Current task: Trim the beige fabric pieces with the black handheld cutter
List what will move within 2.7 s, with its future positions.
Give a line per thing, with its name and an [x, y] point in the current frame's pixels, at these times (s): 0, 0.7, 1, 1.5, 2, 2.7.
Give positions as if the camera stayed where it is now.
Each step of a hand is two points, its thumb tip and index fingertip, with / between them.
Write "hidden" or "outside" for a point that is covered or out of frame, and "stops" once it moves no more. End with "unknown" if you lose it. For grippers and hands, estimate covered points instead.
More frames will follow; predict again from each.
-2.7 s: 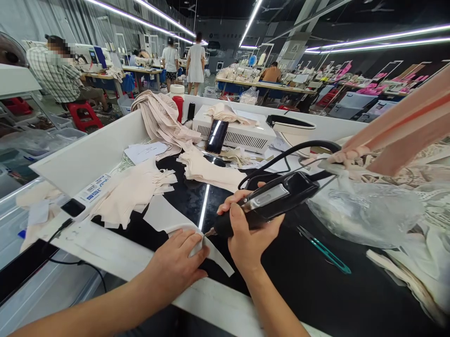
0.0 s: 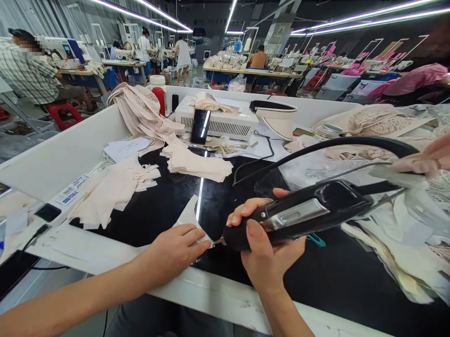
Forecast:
black handheld cutter: [299, 213] [285, 200] [282, 197] [273, 194] [282, 208] [271, 195]
pale beige fabric piece: [191, 222] [193, 219] [193, 217] [194, 221] [199, 235] [199, 234]
right hand: [244, 214]/[273, 193] [238, 201]/[266, 182] [237, 197]/[263, 181] [229, 195]/[255, 180] [234, 207]/[262, 188] [227, 196]/[254, 181]

